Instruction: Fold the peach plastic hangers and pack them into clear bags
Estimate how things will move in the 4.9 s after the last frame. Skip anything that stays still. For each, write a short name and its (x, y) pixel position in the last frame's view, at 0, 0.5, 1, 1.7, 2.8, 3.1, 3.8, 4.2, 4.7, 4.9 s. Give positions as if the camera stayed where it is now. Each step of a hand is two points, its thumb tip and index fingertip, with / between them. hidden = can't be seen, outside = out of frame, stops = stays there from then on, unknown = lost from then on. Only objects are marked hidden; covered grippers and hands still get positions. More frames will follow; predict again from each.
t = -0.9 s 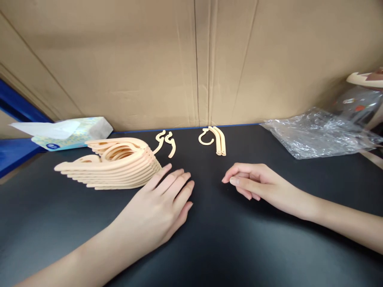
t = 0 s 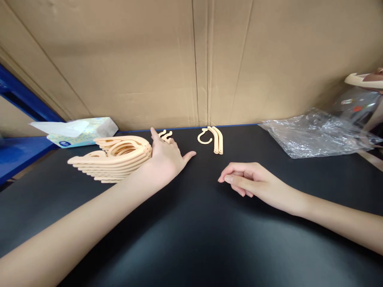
small S-shaped peach hanger piece: (162, 136) (168, 135) (191, 159) (202, 176) (203, 180) (206, 180) (197, 173) (195, 167) stops
small S-shaped peach hanger piece: (168, 138) (172, 136) (194, 164) (202, 182) (198, 186) (199, 186) (198, 177) (196, 171) stops
left hand: (188, 154)/(182, 149) (195, 154)/(179, 150) (218, 206)/(196, 168) (207, 225)/(210, 186) (209, 222)/(212, 185) (209, 222)/(214, 187) (207, 218)/(203, 178) (202, 204)/(198, 172) stops
right hand: (223, 176)/(221, 186) (222, 177)/(220, 187) (224, 172)/(221, 180) (223, 183)/(212, 167) (227, 182)/(215, 181) (228, 179)/(218, 181) (224, 185)/(211, 177) (222, 186)/(212, 171) stops

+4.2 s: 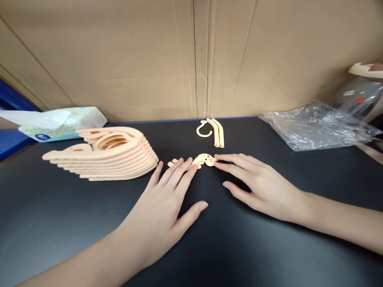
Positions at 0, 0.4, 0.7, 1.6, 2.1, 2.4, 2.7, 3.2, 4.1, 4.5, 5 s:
long curved peach hanger arm: (216, 131) (216, 131) (216, 131) (216, 131) (216, 131) (216, 131) (216, 131) (216, 131) (221, 127) (236, 129) (250, 183)
long curved peach hanger arm: (221, 130) (221, 130) (221, 130) (221, 130) (221, 130) (221, 130) (221, 130) (221, 130) (223, 124) (237, 126) (246, 177)
left hand: (205, 200)/(199, 166) (203, 200)/(200, 168) (203, 200)/(201, 168) (202, 199)/(200, 167) (201, 199)/(200, 167) (201, 199)/(200, 167) (205, 202)/(207, 167) (209, 220)/(221, 190) (172, 208)/(189, 211) (168, 209)/(183, 214) (167, 204)/(182, 209)
right hand: (226, 181)/(213, 166) (226, 181)/(213, 163) (226, 182)/(213, 164) (226, 182)/(212, 164) (226, 182)/(211, 165) (225, 181)/(212, 163) (226, 182)/(213, 163) (225, 183)/(214, 163) (217, 136)/(222, 141) (243, 133)/(247, 133) (252, 187)/(248, 180)

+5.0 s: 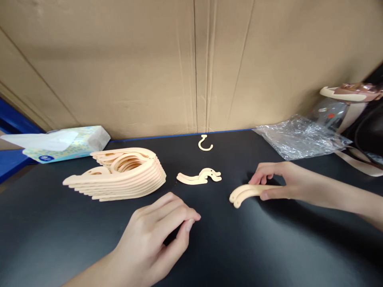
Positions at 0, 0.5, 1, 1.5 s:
long curved peach hanger arm: (254, 193) (211, 209) (218, 204) (217, 201)
long curved peach hanger arm: (250, 187) (209, 201) (212, 196) (210, 194)
left hand: (186, 219)/(200, 222) (199, 224)/(216, 216) (191, 212)/(207, 204) (190, 213)/(207, 204)
right hand: (256, 197)/(252, 190) (219, 207)/(221, 216) (217, 174)/(217, 179) (214, 159)/(206, 152)

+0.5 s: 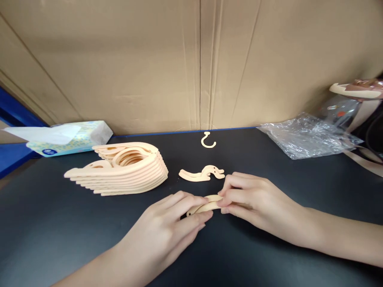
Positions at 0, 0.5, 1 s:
long curved peach hanger arm: (214, 206) (222, 201) (221, 198)
left hand: (202, 221)/(219, 213) (193, 208)/(210, 201) (193, 209)/(209, 201)
right hand: (222, 204)/(224, 213) (221, 171)/(220, 176) (217, 156)/(209, 148)

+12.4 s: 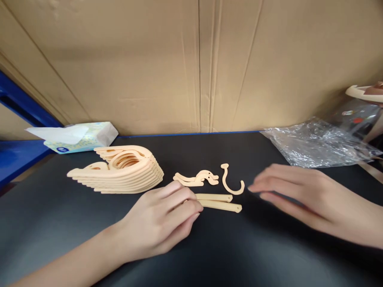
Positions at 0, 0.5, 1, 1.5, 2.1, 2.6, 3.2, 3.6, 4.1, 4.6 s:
long curved peach hanger arm: (214, 205) (214, 205) (214, 205) (214, 205) (214, 205) (214, 205) (210, 205) (210, 206) (214, 215) (222, 228)
peach hanger hook: (226, 183) (226, 183) (226, 183) (227, 185) (229, 183) (230, 178) (235, 158) (236, 153) (240, 144) (237, 146)
left hand: (193, 209)/(204, 212) (187, 209)/(199, 215) (193, 205)/(201, 211) (195, 199)/(205, 201) (194, 199)/(203, 204) (192, 200)/(202, 205) (186, 215)/(204, 203) (195, 206)/(190, 211) (198, 209)/(192, 214) (201, 211)/(188, 215)
right hand: (272, 204)/(259, 202) (243, 178)/(229, 172) (247, 176)/(234, 174) (233, 174)/(220, 173) (235, 170)/(232, 175) (238, 168)/(235, 170) (245, 162)/(246, 165) (242, 160)/(243, 161) (240, 156)/(237, 144) (237, 159)/(233, 156)

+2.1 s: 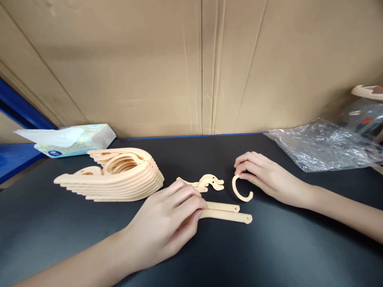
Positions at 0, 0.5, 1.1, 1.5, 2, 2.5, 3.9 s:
long curved peach hanger arm: (220, 214) (220, 214) (216, 215) (215, 215) (221, 226) (231, 242) (233, 259)
peach hanger hook: (235, 188) (236, 182) (241, 161) (242, 155) (245, 145) (242, 148) (227, 165)
left hand: (198, 208)/(209, 214) (196, 209)/(208, 215) (189, 226)/(209, 213) (199, 215)/(194, 221) (203, 220)/(196, 225) (207, 222)/(192, 226) (199, 241)/(210, 233)
right hand: (242, 174)/(239, 179) (245, 171)/(242, 174) (253, 165)/(254, 169) (250, 162)/(250, 164) (247, 158)/(243, 146) (244, 162)/(239, 159) (228, 183)/(221, 179)

